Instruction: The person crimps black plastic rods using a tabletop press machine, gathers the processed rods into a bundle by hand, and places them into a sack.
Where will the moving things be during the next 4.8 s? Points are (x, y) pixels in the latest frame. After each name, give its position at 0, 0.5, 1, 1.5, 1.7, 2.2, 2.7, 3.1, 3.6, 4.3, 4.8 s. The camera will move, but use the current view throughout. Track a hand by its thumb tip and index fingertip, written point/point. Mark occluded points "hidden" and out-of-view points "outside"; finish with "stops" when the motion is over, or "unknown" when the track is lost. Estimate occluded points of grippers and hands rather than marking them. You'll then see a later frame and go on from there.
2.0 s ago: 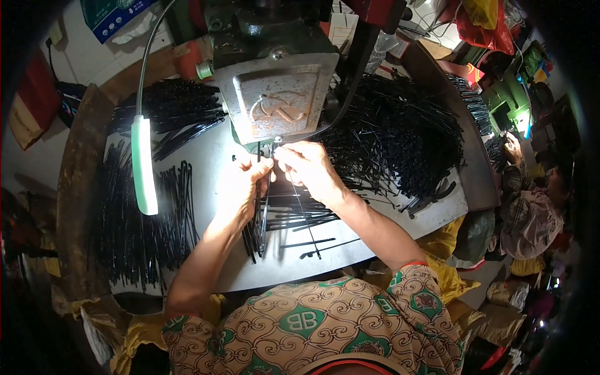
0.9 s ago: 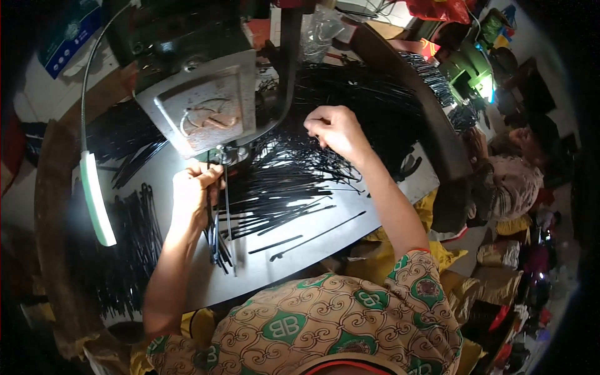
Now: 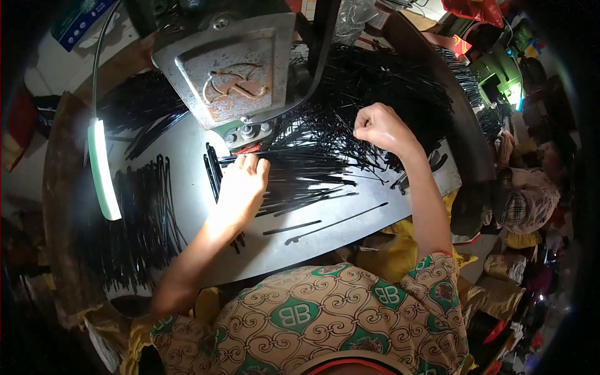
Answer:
thin black wire: hidden (310, 127) (306, 124) (295, 121) (286, 120) (285, 120) (284, 120) (281, 122) (281, 122) (280, 123) (285, 151)
short black channel rod: hidden hidden hidden (236, 158) (228, 150) (231, 146) (213, 155) (226, 152) (234, 148) (244, 151) (284, 165)
left hand: (257, 178)/(261, 169) (260, 176)/(261, 169) (267, 174)/(268, 166) (249, 161)/(244, 161) (233, 148)/(233, 143) (235, 147)/(234, 137) (223, 154)/(224, 147) (233, 154)/(235, 142) (234, 151)/(236, 141) (245, 152)/(243, 147) (260, 167)/(266, 170)
right hand: (359, 133)/(358, 129) (319, 140)/(321, 140) (311, 123)/(307, 124) (298, 116)/(296, 120) (285, 119)/(281, 120) unknown

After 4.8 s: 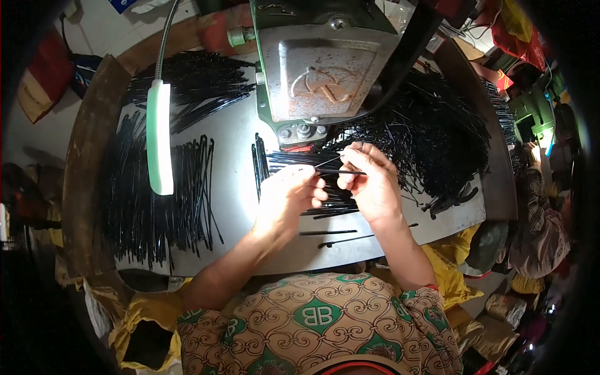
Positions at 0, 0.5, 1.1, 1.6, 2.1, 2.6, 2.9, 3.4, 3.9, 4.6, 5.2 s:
short black channel rod: (333, 172) (353, 173) (333, 152) (331, 159) (329, 160) (318, 145) (310, 157) hidden hidden hidden hidden
long black channel rod: hidden hidden (261, 156) (272, 156) (273, 157) (277, 176) (288, 176) (308, 123) (309, 122) (311, 154) (270, 189)
left hand: (309, 169)/(313, 173) (256, 169)/(242, 167) (267, 153)/(270, 139) (281, 151)/(284, 135) (283, 150)/(286, 134) (282, 173)/(282, 185) (294, 180)/(282, 178) (275, 125)/(286, 135) (272, 125)/(282, 134) (279, 138)/(279, 139) (278, 140)/(278, 143)
right hand: (354, 152)/(351, 149) (350, 155)/(355, 158) (328, 155)/(337, 159) (320, 137)/(323, 154) (319, 139)/(322, 155) (308, 145)/(309, 156) (316, 141)/(306, 148) (344, 115)/(332, 118) (341, 117)/(327, 119) (442, 141)/(445, 130) (437, 140)/(435, 134)

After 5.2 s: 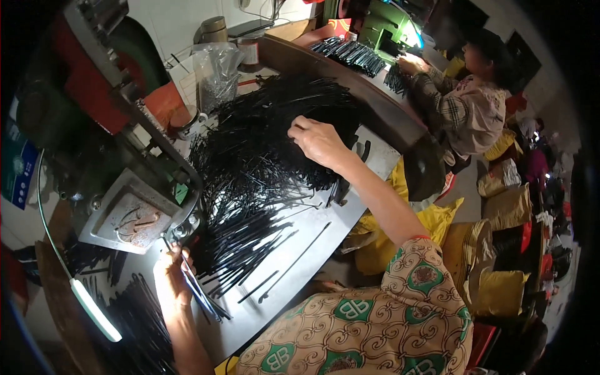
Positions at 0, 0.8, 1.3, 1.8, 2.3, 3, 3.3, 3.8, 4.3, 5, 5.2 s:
thin black rod with end tip: hidden hidden hidden (279, 216) (282, 217) (255, 258) (258, 257) (255, 262) (258, 264) (252, 254) (250, 252)
left hand: (173, 248)/(176, 249) (183, 271)/(183, 257) (178, 266)/(181, 257) (170, 261)/(177, 255) (175, 263)/(177, 253) (179, 247)/(185, 240) (182, 244)/(188, 238) (188, 240)/(196, 236) (185, 247)/(195, 250) (185, 260)/(185, 261) (182, 248)/(182, 248)
right hand: (299, 139)/(294, 135) (251, 169)/(260, 162) (230, 186)/(232, 181) (233, 185)/(235, 186) (233, 184)/(238, 189) (214, 229)/(219, 239) (217, 222)/(221, 233) (219, 228)/(230, 235) (223, 230)/(232, 239) (202, 236)/(207, 242) (199, 238)/(203, 244)

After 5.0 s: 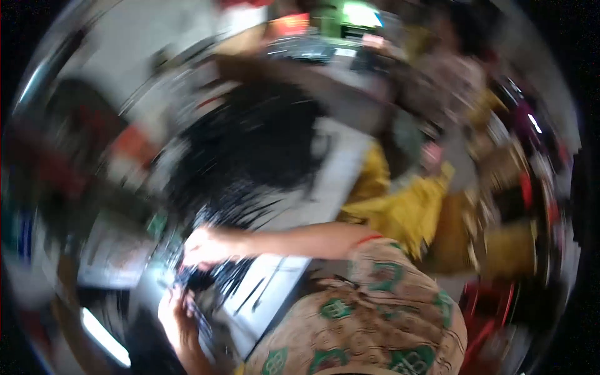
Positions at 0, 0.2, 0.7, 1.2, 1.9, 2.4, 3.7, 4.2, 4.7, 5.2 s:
thin black rod with end tip: (240, 268) (239, 266) (243, 258) (238, 258) (229, 258) (228, 257) (215, 280) stops
left hand: (181, 284)/(181, 285) (175, 274)/(177, 274) (181, 249)/(182, 249) (187, 281)/(190, 281) (179, 274)/(182, 276) (179, 271)/(182, 274) (178, 268)/(181, 269) stops
right hand: (188, 260)/(194, 264) (187, 262)/(193, 267) (191, 254)/(197, 257) (197, 255)/(202, 260) (180, 252)/(188, 258) (179, 252)/(183, 259) (176, 257)/(185, 263) stops

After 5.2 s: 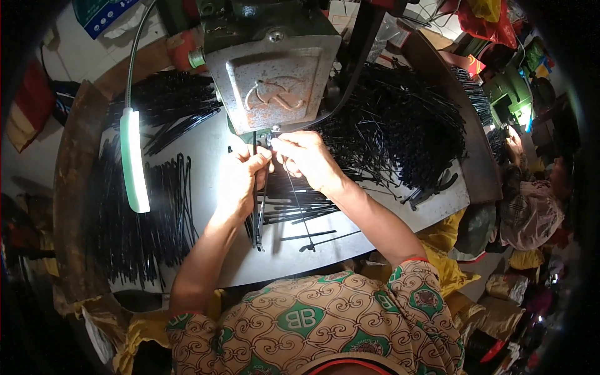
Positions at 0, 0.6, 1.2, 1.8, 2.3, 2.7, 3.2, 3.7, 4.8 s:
thin black rod with end tip: (295, 195) (281, 199) hidden hidden hidden hidden hidden hidden hidden
thin black wire: hidden hidden (378, 128) (355, 130) (327, 139) (298, 150) (290, 145) (288, 142) (294, 152)
short black channel rod: hidden hidden hidden hidden (265, 158) (262, 161) (253, 151) (255, 150) (306, 169)
left hand: (269, 152)/(270, 157) (270, 150)/(260, 148) (170, 183)/(163, 168) (285, 183)/(286, 177) (255, 169)/(256, 164) (258, 165)/(264, 160) (255, 156)/(256, 146) (256, 153)/(257, 144) (231, 173)/(222, 172)
right hand: (277, 142)/(279, 155) (302, 142)/(300, 150) (384, 135)/(383, 137) (361, 133)/(367, 137) (370, 148)/(371, 149) (297, 155)/(297, 157) (291, 145)/(288, 150) (290, 144)/(286, 147) (295, 153)/(293, 161)

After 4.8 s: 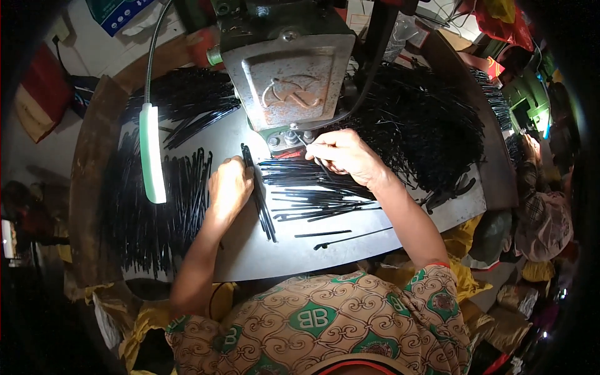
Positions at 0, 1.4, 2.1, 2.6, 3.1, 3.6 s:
short black channel rod: (323, 167) (328, 128) (327, 128) (329, 129) (313, 156) (315, 148)
long black channel rod: (249, 178) (254, 167) (260, 165) (245, 173) (280, 187) (292, 166)
left hand: (249, 168)/(240, 167) (269, 159)/(265, 152) (274, 152)/(275, 142) (267, 155)/(273, 136) (280, 186)/(282, 193) (294, 182)/(283, 166)
right hand: (313, 150)/(311, 158) (329, 127)/(320, 126) (324, 129)/(317, 127) (326, 130)/(319, 128) (302, 164)/(302, 170) (318, 137)/(312, 143)

